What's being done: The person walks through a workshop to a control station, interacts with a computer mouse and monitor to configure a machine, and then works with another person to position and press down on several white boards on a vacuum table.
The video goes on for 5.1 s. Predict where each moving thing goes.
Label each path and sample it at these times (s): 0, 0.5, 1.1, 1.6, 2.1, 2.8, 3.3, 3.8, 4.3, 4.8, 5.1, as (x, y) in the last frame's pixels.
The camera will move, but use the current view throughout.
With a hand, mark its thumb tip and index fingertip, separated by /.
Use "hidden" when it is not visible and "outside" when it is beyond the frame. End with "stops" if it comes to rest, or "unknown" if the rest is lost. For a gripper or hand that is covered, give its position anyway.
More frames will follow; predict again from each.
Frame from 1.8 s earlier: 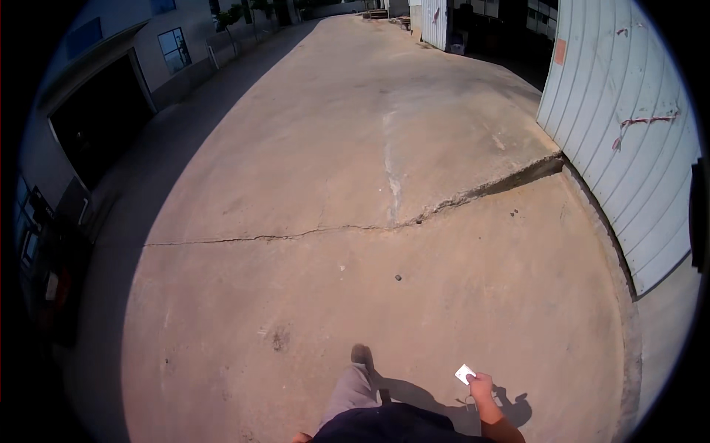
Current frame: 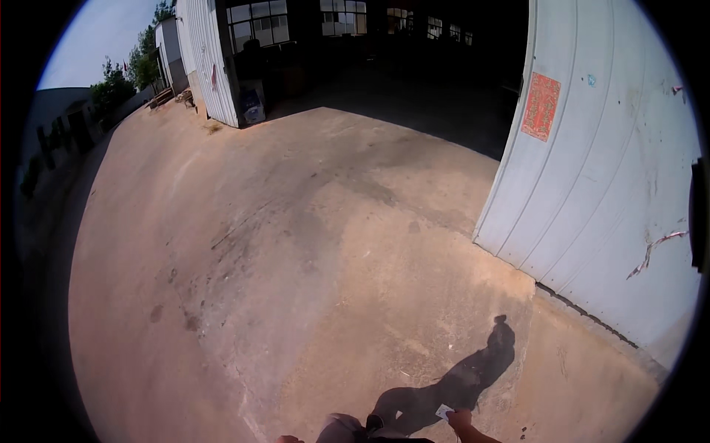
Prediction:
small white paper card: (444, 412) (428, 304) (412, 184) (400, 150) (401, 101) (397, 77) (402, 65) (404, 54) (408, 55) stops
USB drive with blue lanyard: hidden hidden hidden hidden hidden (395, 78) (401, 65) (405, 55) (410, 53) (416, 53) (419, 53)
left hand: (307, 419)/(307, 420) (296, 287)/(296, 289) (333, 200)/(333, 205) (339, 104)/(337, 106) (369, 117)/(370, 121) (363, 94)/(361, 96) (371, 91)/(370, 93) (387, 65)/(387, 67) (407, 55)/(407, 56) stops
right hand: (449, 414)/(453, 416) (431, 300)/(437, 305) (412, 182)/(417, 186) (401, 149)/(401, 153) (402, 100)/(401, 102) (397, 76)/(397, 78) (401, 65)/(402, 66) (406, 54)/(407, 54) (409, 54)/(410, 54) (416, 53)/(415, 52) (419, 53)/(418, 53)

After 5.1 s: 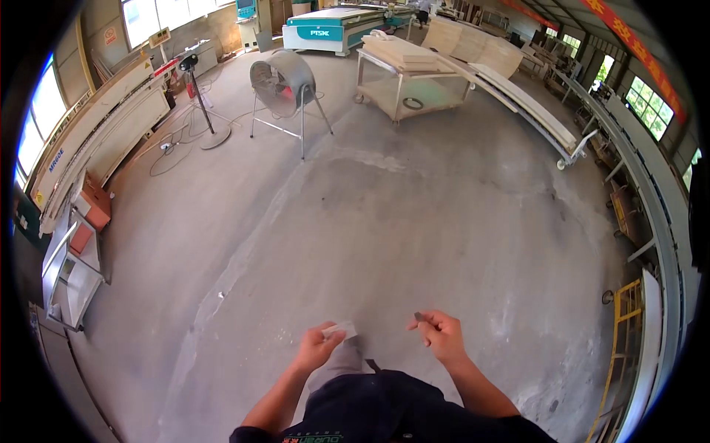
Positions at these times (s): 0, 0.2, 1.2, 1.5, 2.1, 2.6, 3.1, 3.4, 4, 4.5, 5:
small white paper card: (342, 331) (398, 250) (363, 82) (343, 80) (313, 51) (298, 40) (297, 32) (286, 32) hidden hidden hidden
USB drive with blue lanyard: (420, 318) (442, 268) (391, 96) (364, 71) (344, 55) (307, 39) (299, 31) (291, 30) (295, 28) hidden hidden
large white PET-G board: (336, 14) (336, 14) (336, 14) (336, 14) (336, 14) (336, 14) (336, 14) (336, 14) (336, 14) (324, 27) (323, 24)
left hand: (343, 333)/(344, 335) (399, 250)/(397, 249) (362, 80)/(360, 83) (343, 79)/(341, 82) (314, 50)/(313, 52) (300, 40)/(300, 41) (294, 31)/(296, 32) (284, 32)/(287, 32) stops
right hand: (420, 323)/(412, 316) (445, 268)/(439, 267) (393, 90)/(392, 92) (367, 66)/(363, 67) (344, 53)/(341, 54) (301, 39)/(301, 40) (296, 31)/(298, 32) (291, 29)/(291, 31) (298, 25)/(297, 27) (298, 28)/(294, 30) (296, 31)/(293, 32)

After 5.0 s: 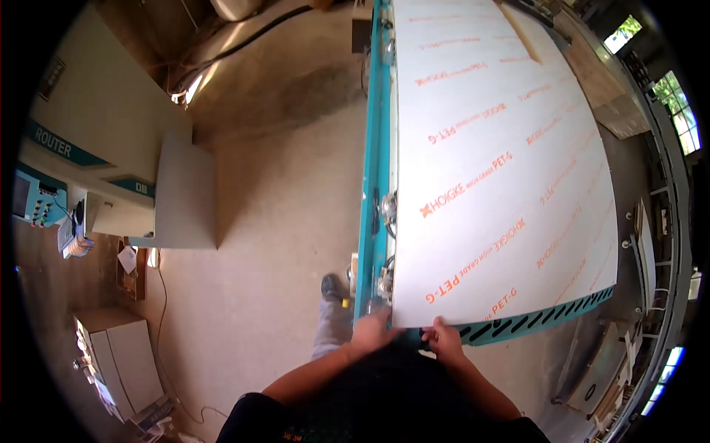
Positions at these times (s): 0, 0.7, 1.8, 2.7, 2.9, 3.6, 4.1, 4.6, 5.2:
small white paper card: hidden hidden hidden hidden hidden hidden hidden (276, 110) (353, 8)
USB drive with blue lanyard: hidden hidden hidden hidden hidden hidden hidden (304, 84) outside
large white PET-G board: (499, 166) (511, 147) (504, 190) (490, 215) (485, 218) (512, 142) stops
left hand: (403, 329)/(390, 311) (391, 289)/(378, 293) (387, 297)/(380, 304) (380, 311)/(367, 303) (382, 314)/(371, 306) (369, 305)/(359, 302) (301, 258)/(307, 246) (295, 97)/(301, 98) (365, 1)/(363, 8)
right hand: (437, 317)/(424, 330) (426, 306)/(414, 314) (445, 308)/(433, 316) (430, 318)/(420, 325) (431, 320)/(420, 326) (403, 335)/(393, 348) (294, 191)/(281, 197) (306, 64)/(304, 65) (454, 36)/(456, 36)

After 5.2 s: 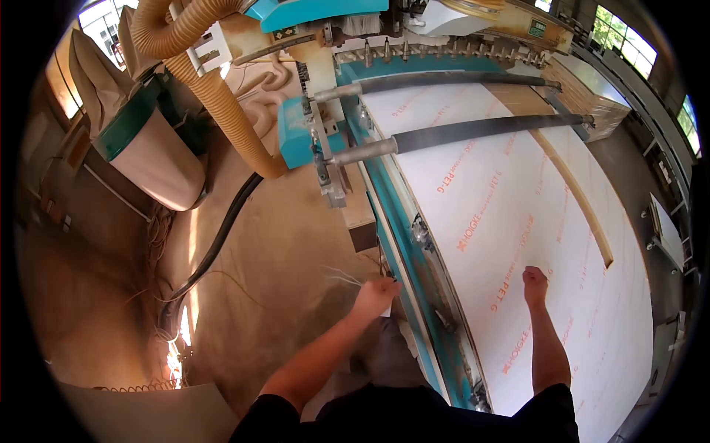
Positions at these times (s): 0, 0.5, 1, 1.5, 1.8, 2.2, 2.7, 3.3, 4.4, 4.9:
small white paper card: (385, 310) (400, 231) (405, 224) (403, 227) (391, 262) (350, 367) outside hidden hidden hidden
USB drive with blue lanyard: (361, 284) hidden hidden hidden hidden (330, 324) outside hidden hidden hidden
large white PET-G board: (516, 238) (479, 219) (483, 211) (481, 211) hidden hidden hidden hidden hidden hidden
left hand: (399, 291)/(394, 294) (414, 200)/(400, 223) (418, 196)/(406, 220) (416, 197)/(409, 218) (396, 220)/(391, 233) (341, 336)/(345, 326) outside unknown
right hand: (520, 279)/(521, 275) (561, 210)/(569, 206) (566, 196)/(575, 201) (566, 196)/(577, 198) (526, 201)/(532, 190) (345, 327)/(329, 331) outside outside unknown

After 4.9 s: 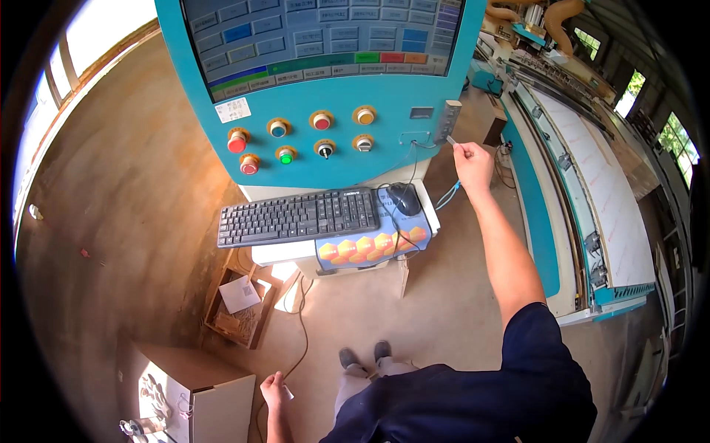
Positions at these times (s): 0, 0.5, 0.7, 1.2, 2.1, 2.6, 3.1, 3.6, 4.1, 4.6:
left hand: (280, 372)/(286, 382) (322, 352)/(324, 362) (318, 345)/(321, 355) (329, 359)/(330, 366) (333, 360)/(332, 367) (329, 364)/(328, 370) (328, 364)/(327, 370) (330, 361)/(330, 367) (383, 430)/(411, 398) outside
right hand: (455, 144)/(457, 149) (448, 143)/(452, 152) (449, 151)/(454, 145) (402, 209)/(399, 187) stops

